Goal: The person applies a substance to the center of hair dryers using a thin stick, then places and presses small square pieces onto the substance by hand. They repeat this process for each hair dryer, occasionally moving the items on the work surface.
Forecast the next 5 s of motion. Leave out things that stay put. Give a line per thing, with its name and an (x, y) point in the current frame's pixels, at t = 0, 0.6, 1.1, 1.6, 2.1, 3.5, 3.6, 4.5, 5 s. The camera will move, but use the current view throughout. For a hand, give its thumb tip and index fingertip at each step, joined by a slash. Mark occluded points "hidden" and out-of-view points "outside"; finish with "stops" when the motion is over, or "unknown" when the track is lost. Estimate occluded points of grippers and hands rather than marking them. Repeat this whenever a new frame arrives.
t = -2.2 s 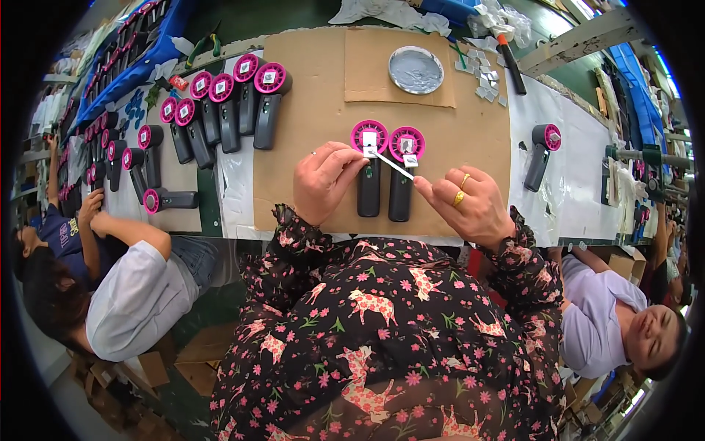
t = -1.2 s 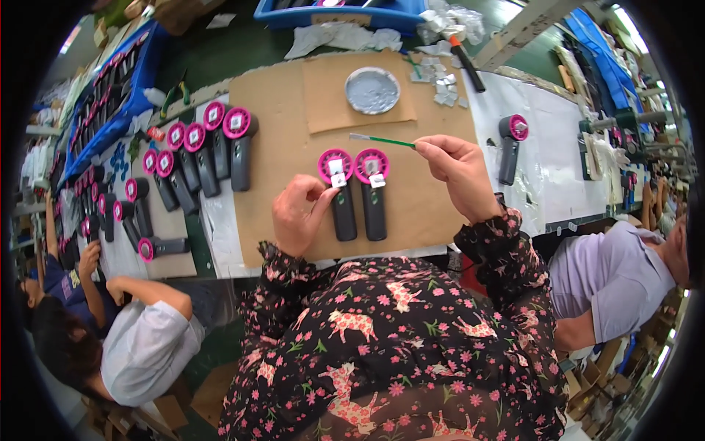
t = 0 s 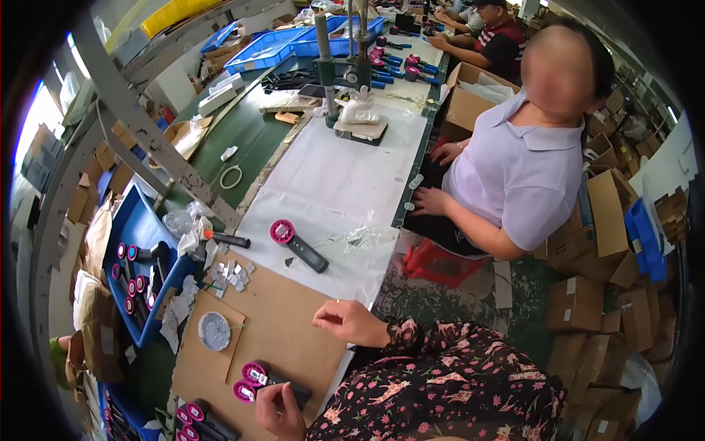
small gray square piece: hidden hidden hidden hidden (239, 384) (254, 372) (253, 371) (260, 368) (260, 368)
left hand: (283, 385)/(281, 388) (301, 357)/(286, 349) (264, 394)/(244, 390) (271, 386)/(243, 382) (274, 383)/(236, 367) (276, 377)/(238, 360) (276, 377)/(239, 360) (249, 397)/(231, 388) (246, 400)/(229, 391)
right hand: (317, 323)/(317, 319) (311, 306)/(313, 302) (259, 267)/(256, 262) (262, 250)/(260, 244) (254, 362)/(252, 357) (269, 365)/(267, 354) (266, 365)/(266, 354) (253, 270)/(256, 269) (253, 312)/(253, 315)

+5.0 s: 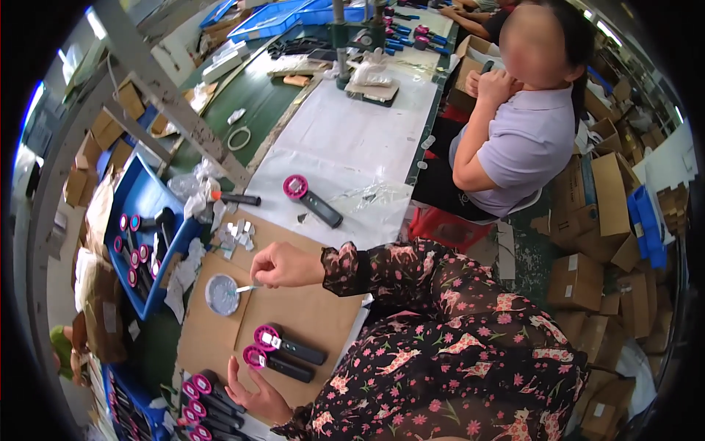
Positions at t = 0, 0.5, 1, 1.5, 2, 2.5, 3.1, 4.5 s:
small gray square piece: (254, 280) (253, 285) (250, 290) (228, 286) (254, 352) (262, 351) (257, 350) hidden
left hand: (249, 370)/(232, 361) (254, 370)/(237, 363) (247, 371)/(231, 363) (267, 366)/(234, 360) (281, 359)/(238, 349) (279, 358)/(237, 347) (276, 359)/(234, 347) (285, 337)/(239, 321)
right hand: (257, 277)/(257, 281) (250, 274)/(254, 287) (250, 290)/(248, 288) (249, 316)/(242, 314) (253, 346)/(250, 341) (259, 343)/(257, 337) (256, 338)/(253, 327) (273, 329)/(268, 323)

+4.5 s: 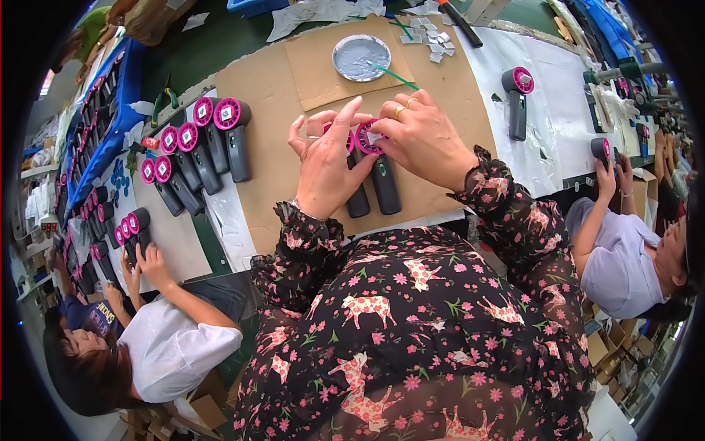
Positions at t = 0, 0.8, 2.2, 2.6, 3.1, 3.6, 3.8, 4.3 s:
black hair dryer with pink head: (350, 174) (350, 174) (368, 188) (380, 202) (333, 180) stops
black hair dryer with pink head: (380, 169) (380, 169) (380, 169) (380, 169) (380, 169) (380, 176) (383, 184) (383, 184)
left hand: (373, 156)/(362, 99) (340, 162)/(322, 112) (362, 194)/(347, 143) (371, 213)/(369, 172) (332, 169)/(295, 109) (377, 167)/(371, 100) (378, 178)/(371, 114) (378, 178)/(368, 114)
right hand: (377, 139)/(378, 130) (347, 150)/(342, 140) (361, 195)/(360, 124) (367, 213)/(367, 152) (397, 140)/(400, 120) (376, 148)/(386, 117) (372, 161)/(378, 123) (373, 162)/(384, 132)

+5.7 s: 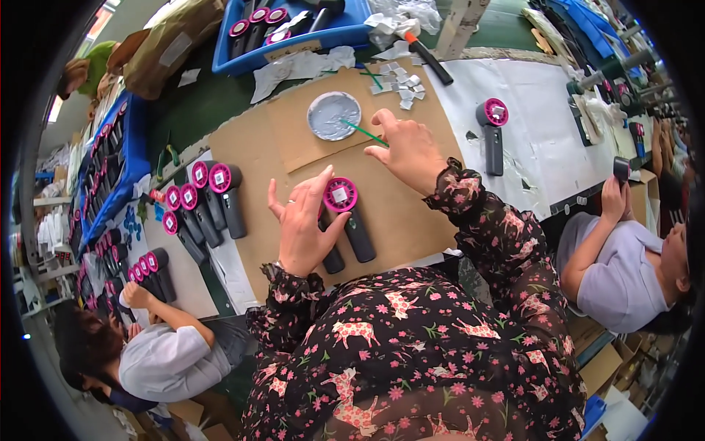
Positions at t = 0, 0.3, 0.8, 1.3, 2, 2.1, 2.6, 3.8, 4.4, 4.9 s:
thin green applicator stick: (365, 132) (355, 112) (360, 116) (356, 121) (363, 115) (364, 117) (357, 196) (357, 200) (360, 191) (362, 191)
left hand: (346, 213)/(331, 167) (349, 211)/(334, 168) (350, 211)/(333, 166) (350, 210)/(331, 165) (348, 206)/(323, 159) stops
right hand: (372, 143)/(380, 137) (374, 117)/(378, 113) (379, 117)/(380, 115) (376, 120)/(375, 122) (399, 116)/(392, 114) (403, 118)/(396, 116) (410, 194)/(405, 186) (401, 203)/(390, 197) (404, 193)/(398, 186) (403, 190)/(399, 186)

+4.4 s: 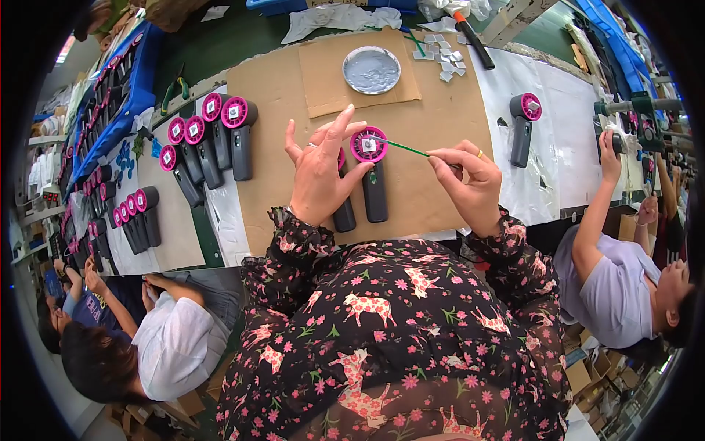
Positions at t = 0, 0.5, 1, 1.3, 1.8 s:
thin green applicator stick: (402, 147) (402, 147) (417, 97) (408, 79) (404, 85)
right hand: (434, 162)/(429, 153) (433, 159)/(429, 154) (440, 108)/(436, 107) (426, 83)/(429, 85) (422, 87)/(421, 89)

